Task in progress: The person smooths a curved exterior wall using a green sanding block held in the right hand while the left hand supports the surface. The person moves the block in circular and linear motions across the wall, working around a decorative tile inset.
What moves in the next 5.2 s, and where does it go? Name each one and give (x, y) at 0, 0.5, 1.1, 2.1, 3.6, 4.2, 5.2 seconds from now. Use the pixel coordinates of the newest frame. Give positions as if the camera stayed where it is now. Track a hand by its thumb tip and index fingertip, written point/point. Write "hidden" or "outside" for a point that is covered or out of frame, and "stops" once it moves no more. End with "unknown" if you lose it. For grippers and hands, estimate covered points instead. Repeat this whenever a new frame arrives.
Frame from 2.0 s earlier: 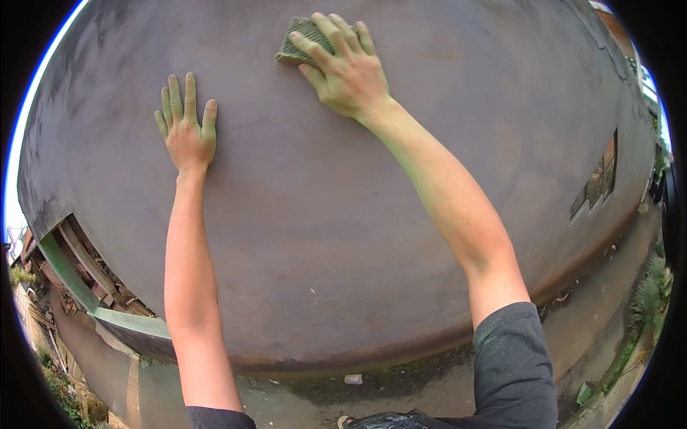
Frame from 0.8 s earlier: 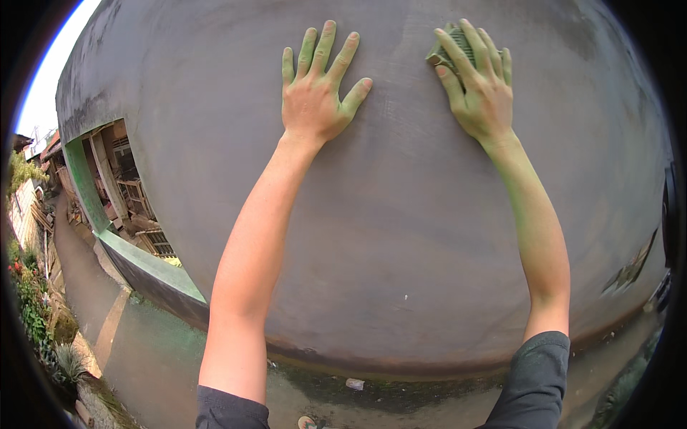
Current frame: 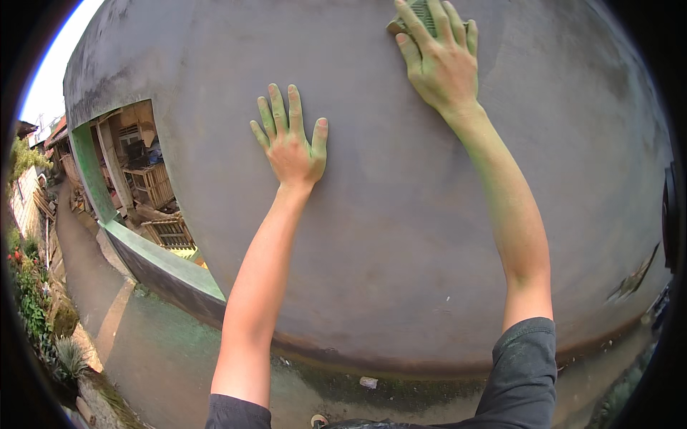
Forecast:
green sanding block: (421, 18) (366, 46) (395, 25) (393, 60) (393, 36) (391, 130) (285, 12)
left hand: (321, 121)/(290, 90) (312, 125)/(278, 97) (324, 139)/(279, 118) (402, 92)/(414, 62) (420, 54)/(415, 17) (413, 149)/(418, 112) (314, 5)/outside
right hand: (401, 36)/(401, 6) (353, 71)/(336, 44) (382, 35)/(369, 8) (492, 183)/(490, 156) (481, 85)/(474, 46) (469, 138)/(459, 101) (478, 77)/(477, 39)

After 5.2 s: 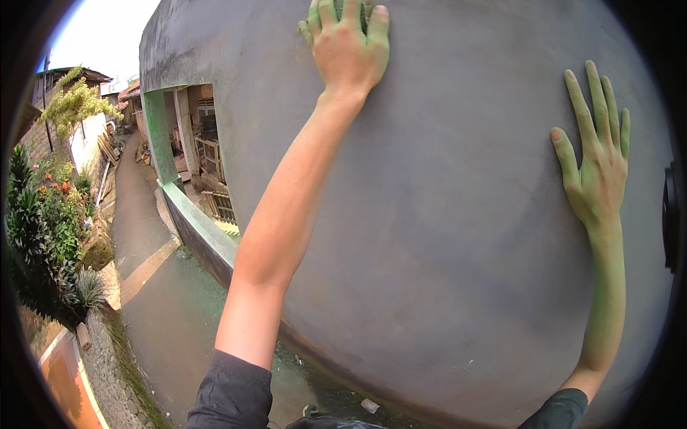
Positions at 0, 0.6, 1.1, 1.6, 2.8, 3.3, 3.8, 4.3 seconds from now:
green sanding block: (348, 15) (539, 60) (324, 106) (260, 90) (304, 136) (316, 113) (308, 43) (245, 41)
left hand: (380, 10)/outside (567, 101)/(572, 55) (351, 104)/(324, 80) (284, 84)/(266, 61) (322, 160)/(322, 130) (327, 141)/(330, 110) (334, 55)/(326, 22) (277, 34)/(259, 16)
right hand: (563, 124)/(566, 75) (579, 139)/(589, 91) (584, 242)/(605, 207) (495, 234)/(505, 194) (377, 233)/(361, 200) (375, 233)/(361, 210) (398, 215)/(387, 183) (396, 113)/(369, 68)

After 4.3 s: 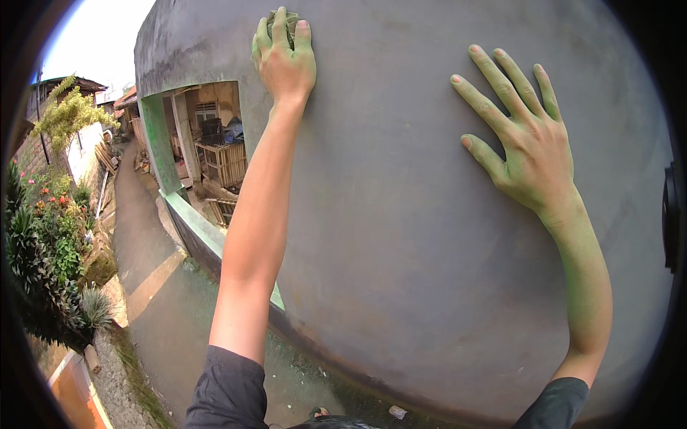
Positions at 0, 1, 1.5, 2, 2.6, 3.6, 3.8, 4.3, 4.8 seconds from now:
green sanding block: (281, 30) (329, 27) (364, 27) (400, 31) (283, 77) (307, 197) (327, 87) (261, 131) (273, 137)
left hand: (324, 24)/(299, 1) (358, 30)/(344, 1) (384, 2)/outside (427, 70)/(430, 31) (310, 84)/(288, 59) (329, 202)/(306, 180) (350, 112)/(335, 81) (281, 136)/(262, 117) (295, 144)/(278, 121)
right hand: (476, 133)/(457, 80) (477, 123)/(463, 74) (481, 122)/(461, 75) (483, 132)/(463, 84) (499, 126)/(471, 88) (394, 277)/(387, 257) (383, 271)/(379, 254) (370, 272)/(369, 259) (348, 258)/(346, 246)

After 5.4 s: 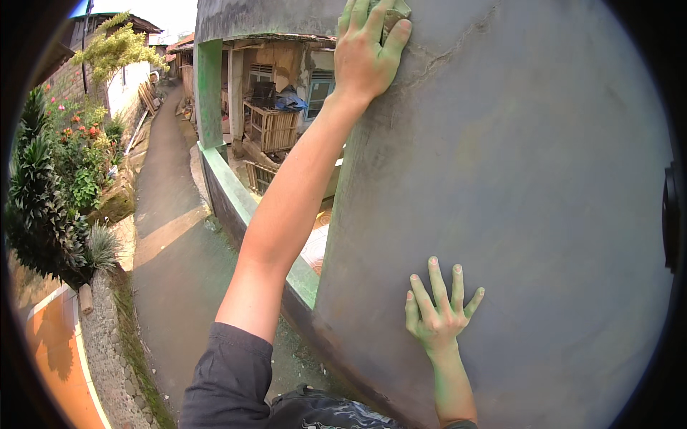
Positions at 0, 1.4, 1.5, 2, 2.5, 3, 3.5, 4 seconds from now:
green sanding block: (384, 18) (469, 88) (423, 14) (460, 21) (452, 122) (469, 129) (496, 85) (587, 72)
left hand: (415, 33)/outside (492, 94)/(498, 48) (467, 37)/outside (493, 43)/(484, 4) (472, 156)/(476, 111) (493, 173)/(506, 127) (517, 130)/(528, 81) (600, 114)/(615, 76)
right hand: (414, 290)/(415, 278) (525, 185)/(520, 122) (526, 193)/(523, 130) (534, 198)/(531, 136) (510, 247)/(518, 183) (498, 277)/(510, 228) (498, 289)/(504, 258) (537, 330)/(553, 304)

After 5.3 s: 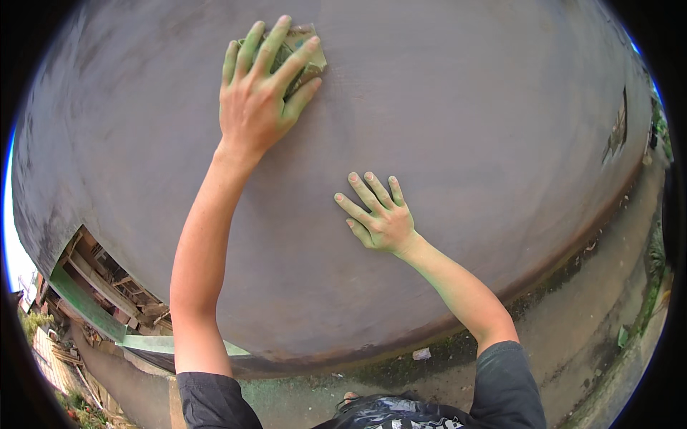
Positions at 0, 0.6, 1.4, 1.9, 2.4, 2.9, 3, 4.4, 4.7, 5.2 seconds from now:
green sanding block: (288, 59) (235, 51) (385, 151) (370, 147) (474, 38) (495, 46) (498, 58) outside (575, 22) outside
left hand: (312, 76)/(318, 40) (267, 61)/(256, 28) (381, 166)/(389, 136) (366, 178)/(331, 143) (416, 109)/(400, 67) (449, 60)/(442, 21) (447, 56)/(443, 18) outside outside outside
right hand: (351, 215)/(336, 195) (399, 201)/(396, 177) (384, 188)/(371, 156) (360, 186)/(348, 167) (454, 55)/(465, 22) (478, 63)/(479, 28) (489, 67)/(489, 34) outside (568, 11)/(579, 12) (483, 2)/outside

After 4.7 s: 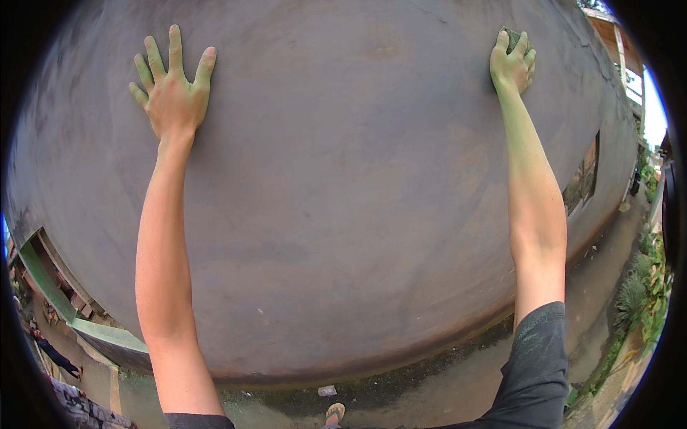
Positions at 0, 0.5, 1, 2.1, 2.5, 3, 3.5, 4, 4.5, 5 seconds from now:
green sanding block: (513, 43) (324, 23) (172, 60) (293, 3) (454, 25) (489, 37) (447, 36) (526, 61) (561, 95) (468, 58)
left hand: (210, 53)/(174, 26) (146, 84)/(131, 56) (120, 88)/(101, 68) (172, 54)/(164, 24) (242, 57)/(237, 16) (371, 39)/outside (359, 31)/outside (379, 15)/outside (436, 29)/outside (450, 35)/(442, 7)
right hand: (499, 26)/(525, 30) (322, 38)/outside (163, 56)/(165, 13) (255, 9)/outside (432, 10)/outside (479, 26)/(498, 13) (434, 47)/(446, 16) (515, 48)/(532, 40) (558, 84)/(568, 81) (453, 84)/(457, 55)

